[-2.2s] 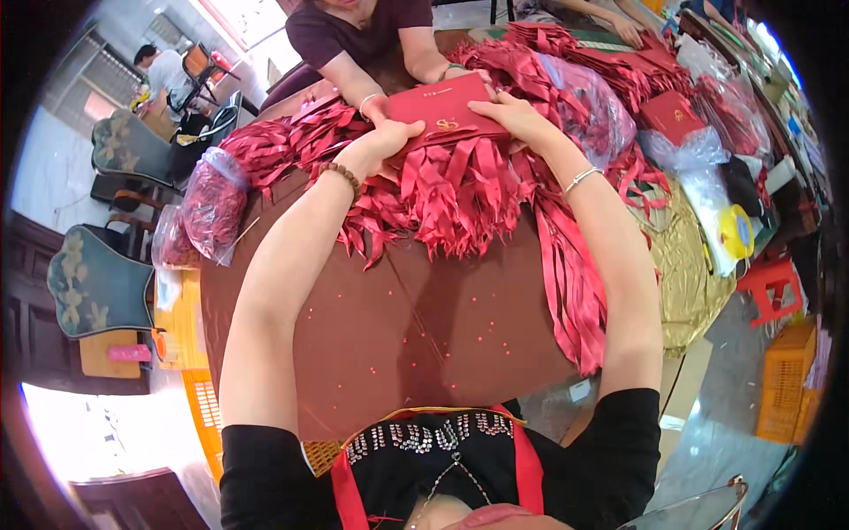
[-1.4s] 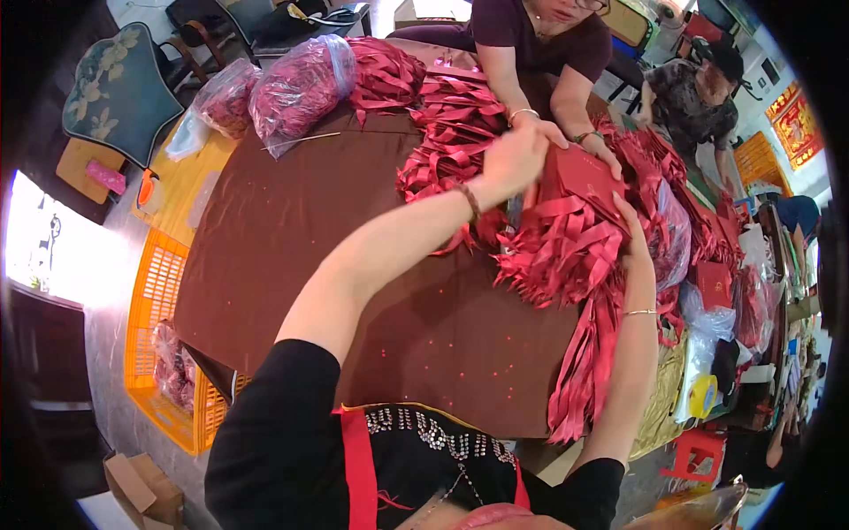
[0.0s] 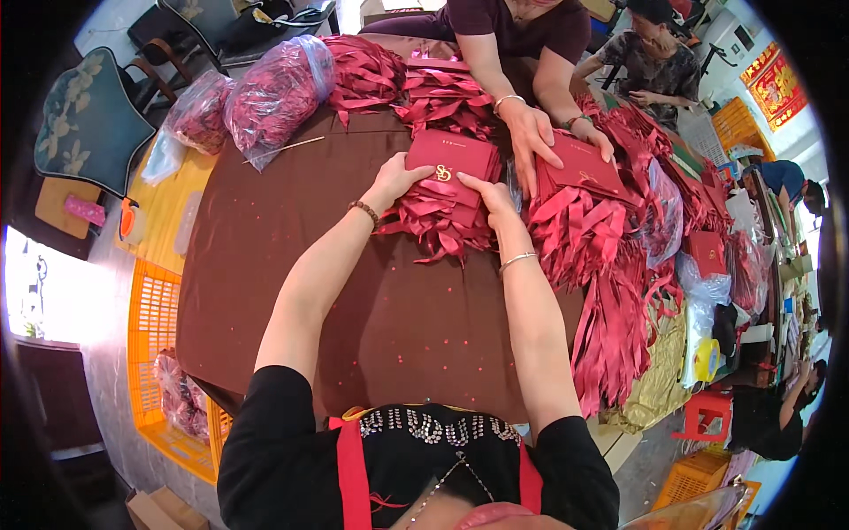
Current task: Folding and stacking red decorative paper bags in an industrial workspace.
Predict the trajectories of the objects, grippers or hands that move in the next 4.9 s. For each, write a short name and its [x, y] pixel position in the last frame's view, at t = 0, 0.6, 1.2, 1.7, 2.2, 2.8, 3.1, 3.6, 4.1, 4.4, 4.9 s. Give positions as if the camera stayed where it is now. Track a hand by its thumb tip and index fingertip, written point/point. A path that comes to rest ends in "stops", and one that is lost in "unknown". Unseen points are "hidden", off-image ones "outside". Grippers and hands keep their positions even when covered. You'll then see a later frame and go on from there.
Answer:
stack of red paper bags with ribbon handles: [448, 183] [406, 203] [379, 278] [428, 278] [436, 279] [427, 271] [423, 275] [423, 274] [427, 273] [430, 271] [437, 266]
left hand: [432, 171]/[414, 158] [386, 214]/[346, 114] [369, 304]/[312, 220] [398, 311]/[363, 232] [403, 316]/[369, 234] [396, 316]/[364, 241] [393, 313]/[380, 258] [394, 312]/[382, 258] [397, 308]/[387, 260] [396, 307]/[394, 268] [397, 301]/[390, 261]
right hand: [460, 176]/[473, 181] [422, 229]/[428, 171] [403, 323]/[378, 239] [446, 219]/[454, 180] [539, 285]/[522, 240] [481, 276]/[488, 246] [486, 289]/[472, 284] [483, 289]/[456, 281] [481, 286]/[470, 283] [489, 286]/[481, 280] [515, 270]/[518, 251]

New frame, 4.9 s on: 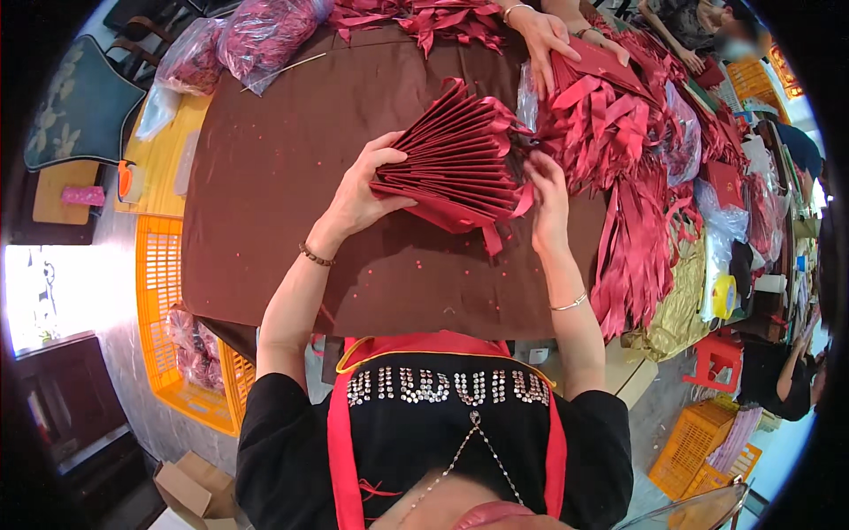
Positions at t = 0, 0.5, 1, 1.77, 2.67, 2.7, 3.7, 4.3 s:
stack of red paper bags with ribbon handles: [454, 162] [423, 177] [421, 186] [409, 177] [404, 177] stops
left hand: [412, 202]/[404, 155] [398, 206]/[355, 136] [386, 199]/[358, 150] [296, 185]/[312, 149] [379, 232]/[347, 215] [380, 233]/[348, 215] [367, 228]/[337, 192] [374, 230]/[331, 145]
right hand: [537, 170]/[538, 153] [480, 154]/[445, 140] [480, 176]/[463, 130] [429, 237]/[495, 150] [445, 226]/[493, 151] [444, 227]/[493, 151] [436, 237]/[495, 151] [432, 236]/[493, 148]

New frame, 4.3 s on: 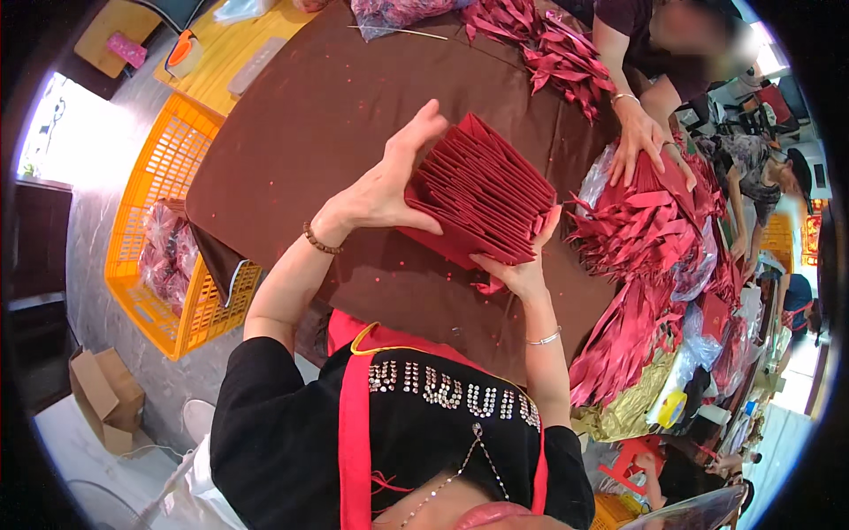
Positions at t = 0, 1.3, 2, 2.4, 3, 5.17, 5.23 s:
stack of red paper bags with ribbon handles: [480, 192] [490, 194] [492, 210] [492, 184] [493, 199] [478, 208] [484, 215]
left hand: [437, 229]/[444, 132] [458, 217]/[456, 159] [467, 224]/[469, 175] [467, 196]/[458, 157] [477, 234]/[458, 131] [438, 194]/[451, 177] [439, 186]/[455, 175]
right hand: [474, 255]/[562, 207] [492, 233]/[566, 174] [491, 238]/[559, 192] [524, 237]/[608, 170] [506, 230]/[534, 171] [525, 211]/[499, 191] [525, 209]/[488, 192]

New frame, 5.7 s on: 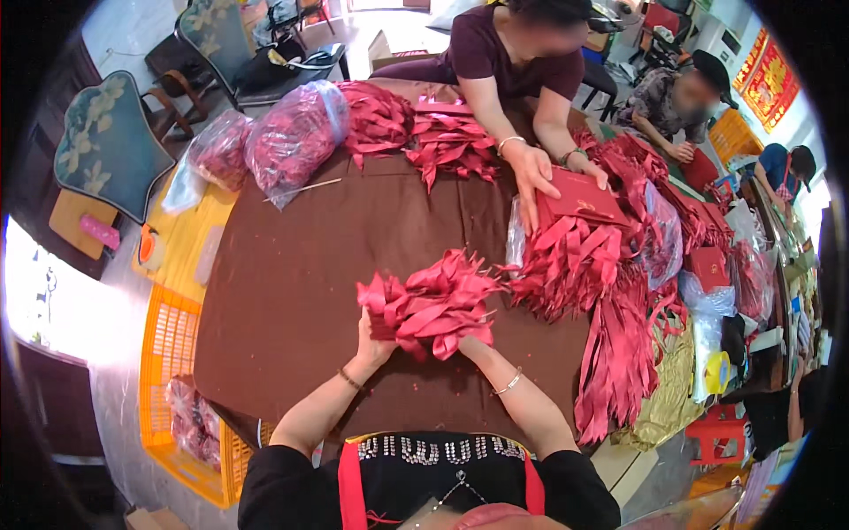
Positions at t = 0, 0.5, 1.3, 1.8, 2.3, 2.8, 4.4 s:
stack of red paper bags with ribbon handles: [427, 309] [426, 301] [384, 281] [395, 304] [414, 329] [409, 339] [412, 307]
left hand: [397, 316]/[383, 289] [386, 317]/[384, 265] [352, 302]/[363, 265] [369, 314]/[381, 272] [379, 348]/[394, 311] [375, 346]/[390, 308] [344, 285]/[378, 279]
right hand: [434, 320]/[438, 299] [438, 333]/[438, 285] [451, 297]/[435, 268] [424, 322]/[431, 304] [429, 219]/[437, 200] [428, 306]/[445, 298] [424, 328]/[428, 288]

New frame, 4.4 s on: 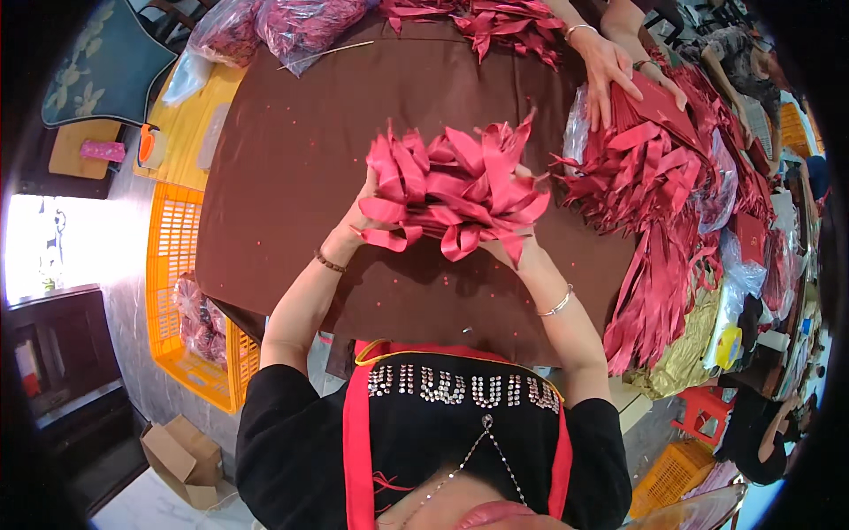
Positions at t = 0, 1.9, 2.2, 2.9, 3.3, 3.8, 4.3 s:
stack of red paper bags with ribbon handles: [451, 192] [463, 189] [478, 194] [496, 188] [501, 189] [470, 177] [474, 168]
left hand: [370, 161]/[411, 157] [414, 188]/[417, 172] [434, 198]/[425, 161] [480, 191]/[485, 105] [494, 236]/[491, 141] [432, 226]/[405, 137] [445, 182]/[439, 135]
right hand: [465, 219]/[472, 172] [545, 191]/[491, 173] [479, 214]/[476, 186] [493, 200]/[487, 163] [494, 202]/[492, 152] [487, 196]/[486, 177] [491, 197]/[487, 176]

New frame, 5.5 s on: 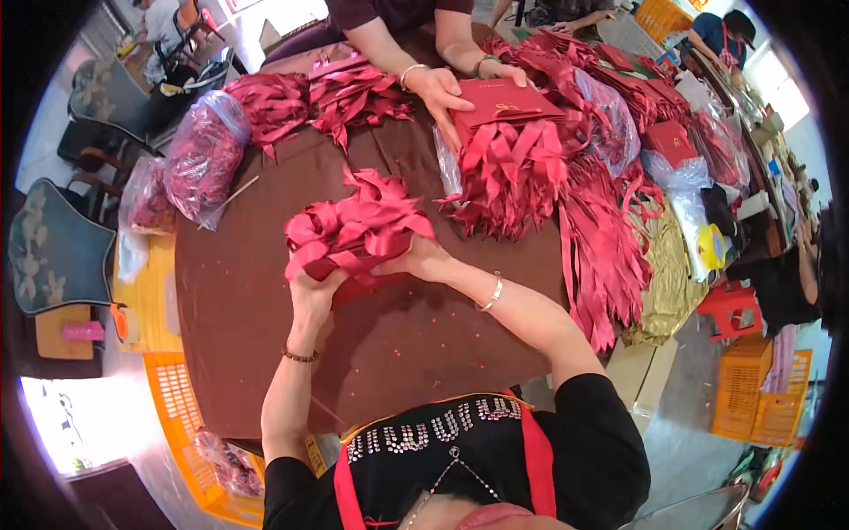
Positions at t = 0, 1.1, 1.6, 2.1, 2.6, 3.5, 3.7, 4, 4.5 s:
stack of red paper bags with ribbon handles: [358, 238] [501, 79] [510, 87] [511, 99] [527, 99] [534, 126] stops
stack of red paper bags with ribbon handles: [356, 87] [356, 87] [356, 87] [356, 87] [356, 87] [356, 90] [363, 87] [357, 88] [386, 115]
left hand: [338, 273]/[324, 244] [483, 58]/[482, 67] [508, 72]/[482, 89] [507, 83]/[472, 95] [507, 124]/[489, 101] [327, 65]/[317, 56] [353, 79]/[354, 71] [350, 100]/[352, 91] [358, 144]/[358, 126]
right hand: [377, 274]/[371, 244] [526, 58]/[513, 69] [536, 69]/[532, 60] [536, 84]/[530, 87] [546, 87]/[540, 91] [361, 148]/[376, 146] [379, 108]/[375, 111] [377, 83]/[356, 89] [386, 139]/[380, 136]

